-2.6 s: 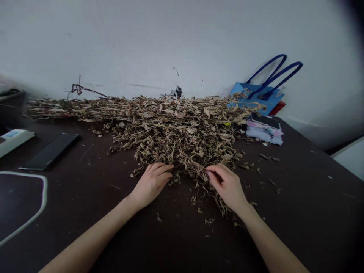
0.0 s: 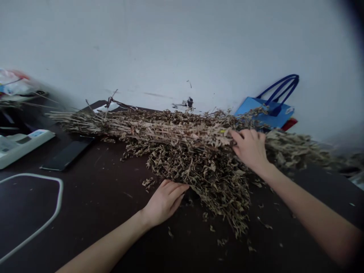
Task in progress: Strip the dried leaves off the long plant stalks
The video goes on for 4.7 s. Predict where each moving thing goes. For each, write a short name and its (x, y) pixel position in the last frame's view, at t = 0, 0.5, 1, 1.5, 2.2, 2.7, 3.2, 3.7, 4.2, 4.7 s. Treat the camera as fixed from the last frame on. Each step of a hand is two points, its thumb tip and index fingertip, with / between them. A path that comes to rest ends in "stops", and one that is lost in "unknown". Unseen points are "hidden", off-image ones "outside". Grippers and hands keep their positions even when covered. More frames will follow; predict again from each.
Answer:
thick bundle of dried leafy stalks: (191, 135) (183, 145) (178, 142) (177, 142) (181, 137) (180, 126) (173, 119) (173, 119) (173, 119) (171, 126)
tied bundle of dried stalks with a loop: (191, 118) (191, 118) (191, 118) (189, 120) (208, 80) (210, 107) (211, 132) (212, 162) (210, 161) (206, 159)
left hand: (182, 196)/(190, 189) (181, 195)/(189, 188) (169, 161)/(176, 149) (155, 143)/(169, 129) (156, 131)/(165, 129) (156, 123)/(163, 118) unknown
right hand: (234, 144)/(229, 133) (229, 165)/(226, 151) (220, 124)/(217, 123) (191, 128)/(185, 110) (240, 83)/(252, 79) unknown

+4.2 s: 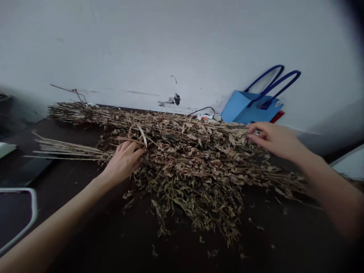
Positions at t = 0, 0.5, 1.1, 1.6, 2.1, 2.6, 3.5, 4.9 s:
thick bundle of dried leafy stalks: (156, 124) (153, 129) (152, 128) (156, 98) (150, 116) stops
tied bundle of dried stalks with a loop: (196, 165) (193, 162) (195, 166) (195, 161) (192, 160) (192, 157) (192, 166) (192, 166)
gold-handled scissors: hidden hidden hidden (209, 133) (208, 135) (208, 134) (237, 125) (235, 144)
left hand: (140, 160)/(146, 154) (137, 159)/(144, 154) (138, 160)/(144, 155) (136, 155)/(141, 150) (141, 156)/(147, 150) (140, 159)/(145, 150) (142, 180)/(148, 170) (174, 186)/(181, 171)
right hand: (249, 137)/(248, 135) (219, 151)/(214, 145) (217, 142)/(210, 132) (209, 94)/(207, 85) (209, 136)/(209, 133) (208, 137)/(209, 135) (228, 125)/(225, 122) (212, 158)/(215, 142)

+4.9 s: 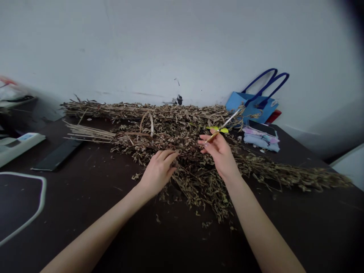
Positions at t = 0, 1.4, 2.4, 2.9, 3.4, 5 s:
tied bundle of dried stalks with a loop: (192, 151) (192, 151) (186, 160) (186, 163) (186, 166) (182, 164)
gold-handled scissors: (221, 128) (196, 142) (175, 142) (175, 147) (175, 150) (176, 146)
left hand: (175, 166)/(181, 155) (145, 169)/(149, 166) (140, 177)/(150, 168) (142, 151)/(137, 156) (143, 155)/(148, 154) (138, 162)/(142, 152)
right hand: (205, 142)/(209, 131) (190, 154)/(193, 148) (178, 152)/(183, 146) (180, 159)/(182, 152) (180, 160)/(181, 155) (177, 141)/(175, 137)

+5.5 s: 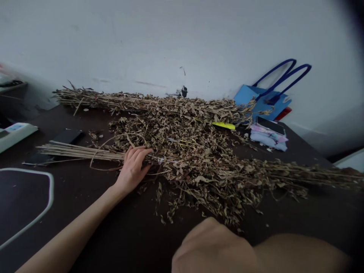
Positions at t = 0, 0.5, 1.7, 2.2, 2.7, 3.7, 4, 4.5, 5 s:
tied bundle of dried stalks with a loop: (199, 168) (203, 166) (194, 170) (193, 170) (201, 163) (193, 172) (201, 162) (195, 175) (199, 163)

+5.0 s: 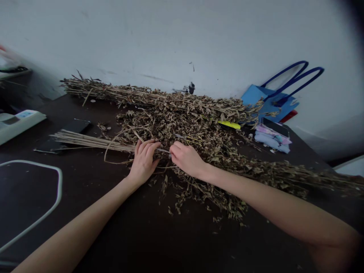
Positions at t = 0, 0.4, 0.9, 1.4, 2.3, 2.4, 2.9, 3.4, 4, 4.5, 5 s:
tied bundle of dried stalks with a loop: (209, 159) (202, 167) (201, 166) (211, 159) (210, 164) (210, 165) (209, 165) (210, 165) (210, 165) (210, 165) (214, 163)
left hand: (157, 157)/(162, 145) (158, 157)/(163, 146) (158, 157)/(163, 145) (162, 159)/(165, 146) (168, 154)/(170, 155) (168, 155)/(170, 156) (169, 156)/(172, 157) stops

